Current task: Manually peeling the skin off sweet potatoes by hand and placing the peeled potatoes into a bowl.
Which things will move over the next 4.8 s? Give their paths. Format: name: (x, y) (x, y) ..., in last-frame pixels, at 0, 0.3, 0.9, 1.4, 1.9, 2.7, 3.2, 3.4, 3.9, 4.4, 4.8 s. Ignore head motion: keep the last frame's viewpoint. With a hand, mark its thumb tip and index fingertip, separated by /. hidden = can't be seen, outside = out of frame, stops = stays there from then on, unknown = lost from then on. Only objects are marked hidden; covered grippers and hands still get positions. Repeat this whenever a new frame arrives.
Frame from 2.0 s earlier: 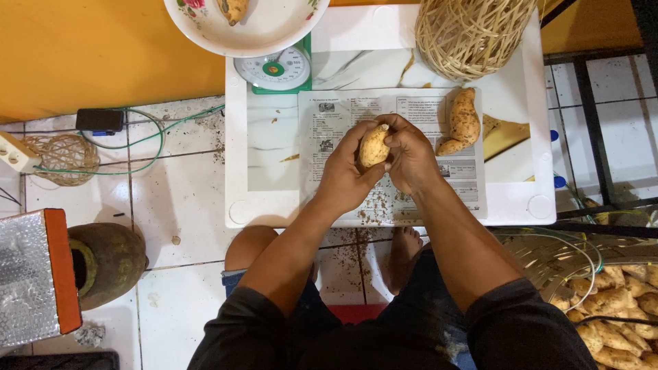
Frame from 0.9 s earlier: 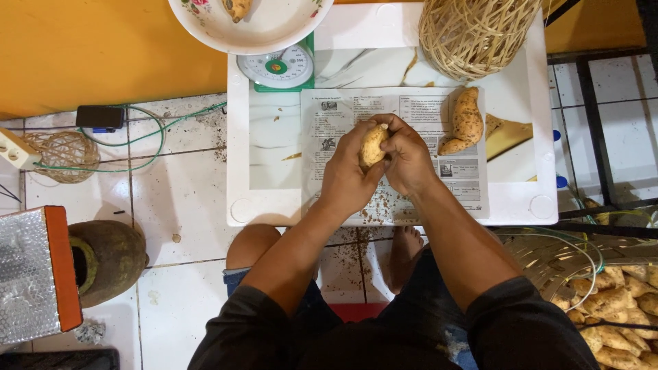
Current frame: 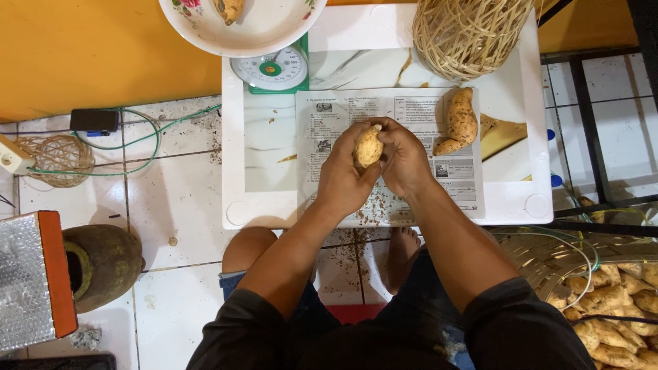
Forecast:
left hand: (380, 163)/(365, 123) (378, 159)/(356, 114) (378, 164)/(368, 123) (375, 158)/(358, 122) (371, 160)/(362, 121) (373, 153)/(359, 107) (374, 155)/(363, 109) (378, 159)/(368, 114) (377, 160)/(368, 114) (354, 144)/(346, 101) (375, 159)/(356, 107)
right hand: (381, 136)/(365, 118) (360, 146)/(358, 116) (382, 143)/(364, 119) (376, 148)/(360, 118) (379, 143)/(361, 116) (379, 141)/(363, 117) (378, 143)/(365, 119) (381, 131)/(367, 119) (380, 129)/(366, 121) (396, 115)/(379, 116) (375, 147)/(363, 117)

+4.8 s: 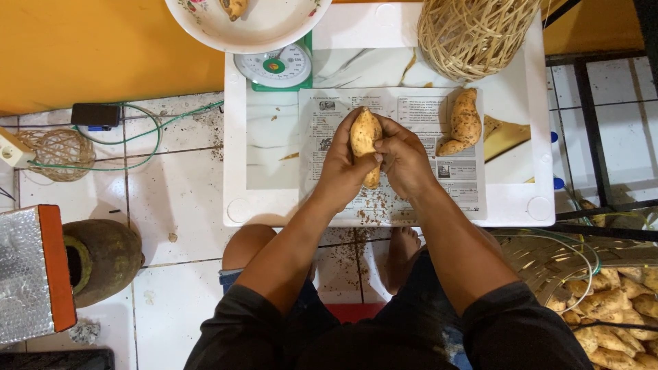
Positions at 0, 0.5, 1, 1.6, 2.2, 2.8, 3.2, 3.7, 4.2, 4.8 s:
left hand: (377, 160)/(359, 108) (379, 164)/(366, 115) (382, 164)/(373, 119) (370, 164)/(363, 117) (376, 168)/(373, 124) (369, 165)/(369, 121) (378, 167)/(384, 126) (376, 168)/(381, 125) (369, 164)/(363, 116) (369, 164)/(365, 119)
right hand: (378, 148)/(366, 117) (383, 148)/(368, 123) (384, 151)/(368, 124) (382, 155)/(365, 125) (387, 153)/(368, 126) (383, 153)/(365, 128) (387, 146)/(372, 125) (388, 150)/(369, 126) (381, 154)/(360, 131) (383, 154)/(358, 129)

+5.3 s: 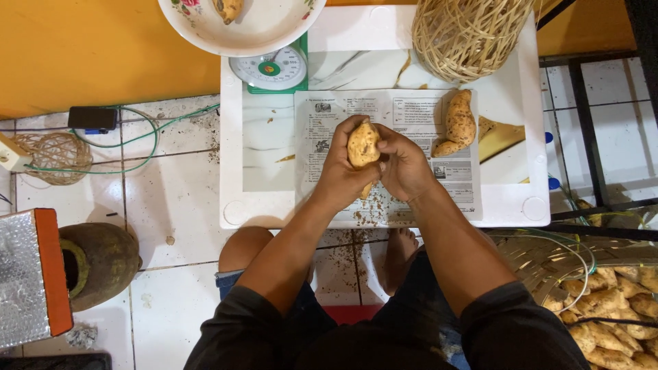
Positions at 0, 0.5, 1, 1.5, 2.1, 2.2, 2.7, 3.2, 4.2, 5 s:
elongated yellow sweet potato: (363, 148) (370, 151) (369, 149) (365, 148) (369, 152) (367, 150) (373, 155) (367, 151) (371, 156) (374, 160)
left hand: (378, 167)/(366, 117) (386, 169)/(378, 125) (386, 171)/(382, 129) (379, 166)/(377, 126) (380, 173)/(383, 134) (378, 168)/(378, 128) (384, 173)/(388, 136) (385, 166)/(379, 133) (384, 174)/(381, 143) (388, 179)/(388, 147)
right hand: (383, 149)/(358, 127) (386, 150)/(365, 126) (384, 154)/(364, 129) (380, 156)/(358, 126) (385, 143)/(360, 125) (385, 152)/(360, 128) (384, 152)/(361, 132) (384, 154)/(362, 131) (387, 160)/(369, 140) (382, 152)/(367, 139)

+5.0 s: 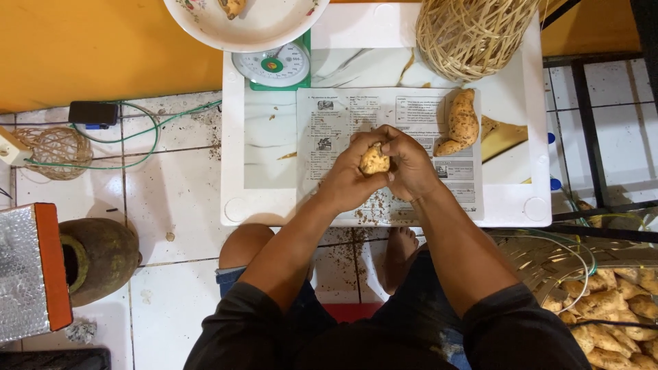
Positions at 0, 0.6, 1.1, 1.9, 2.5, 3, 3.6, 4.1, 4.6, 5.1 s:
elongated yellow sweet potato: (374, 159) (351, 165) (338, 154) (332, 170) (357, 136) (388, 127) (381, 159) (383, 151) (378, 156) (382, 150)
left hand: (389, 178)/(388, 146) (350, 127)/(349, 130) (300, 116)/(313, 128) (304, 104)/(309, 149) (354, 121)/(347, 107) (373, 153)/(359, 126) (388, 184)/(391, 167) (396, 180)/(383, 157) (394, 181)/(388, 157) (391, 172)/(384, 158)
right hand: (383, 152)/(367, 139) (398, 145)/(391, 142) (340, 181)/(341, 140) (327, 194)/(340, 171) (363, 153)/(370, 128) (408, 110)/(393, 94) (395, 131)/(381, 123) (406, 109)/(380, 133) (394, 129)/(366, 115) (391, 131)/(376, 128)

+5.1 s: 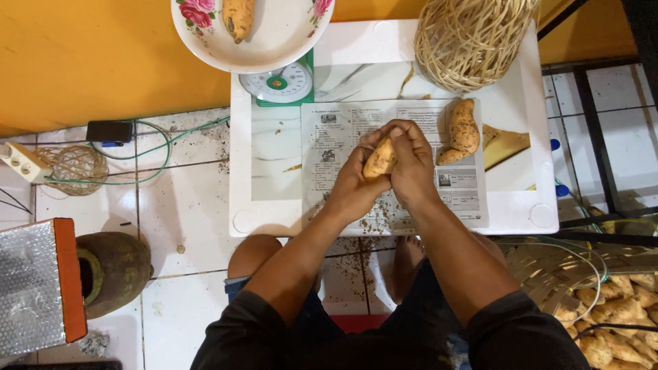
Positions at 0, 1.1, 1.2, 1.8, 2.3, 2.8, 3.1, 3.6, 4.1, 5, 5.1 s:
elongated yellow sweet potato: (380, 159) (372, 157) (371, 158) (372, 160) (373, 156) (364, 158) (365, 160) (368, 167) stops
left hand: (390, 181)/(383, 168) (369, 147)/(378, 148) (368, 151)/(375, 147) (370, 162)/(372, 148) (375, 164)/(373, 148) (359, 152)/(363, 143) (361, 146)/(368, 142) (364, 148)/(374, 136) stops
right hand: (388, 142)/(374, 139) (386, 144)/(374, 114) (385, 151)/(372, 118) (383, 154)/(371, 122) (384, 152)/(373, 131) (415, 134)/(411, 144) (382, 142)/(373, 122) (381, 156)/(361, 132) (389, 124)/(360, 127) (374, 143)/(368, 127) (374, 142)/(368, 129)

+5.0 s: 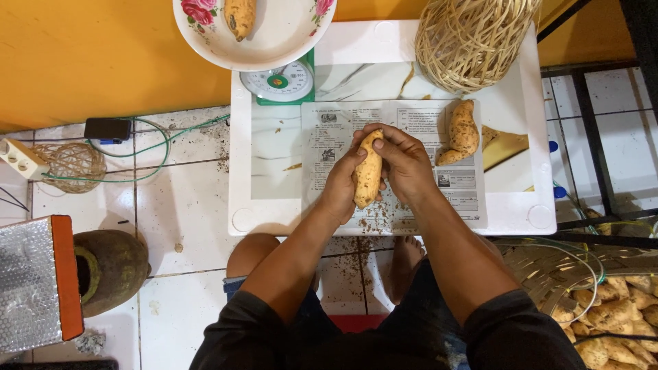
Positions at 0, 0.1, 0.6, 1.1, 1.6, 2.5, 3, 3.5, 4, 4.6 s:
elongated yellow sweet potato: (368, 169) (369, 168) (375, 171) (366, 169) (373, 170) (366, 168) (376, 169) (381, 178) (374, 171) (368, 156)
left hand: (363, 150)/(377, 141) (363, 148)/(375, 139) (366, 146)/(382, 158) (361, 138)/(377, 149) (368, 148)/(377, 156) (353, 145)/(376, 157) (373, 143)/(385, 168) (371, 149)/(394, 177) (364, 142)/(392, 171) (347, 137)/(377, 156)
right hand: (375, 141)/(368, 126) (375, 140)/(369, 127) (405, 119)/(386, 124) (378, 148)/(361, 122) (385, 152)/(369, 135) (375, 151)/(361, 128) (382, 138)/(373, 131) (427, 114)/(416, 122) (390, 128)/(365, 135) (415, 133)/(414, 140)

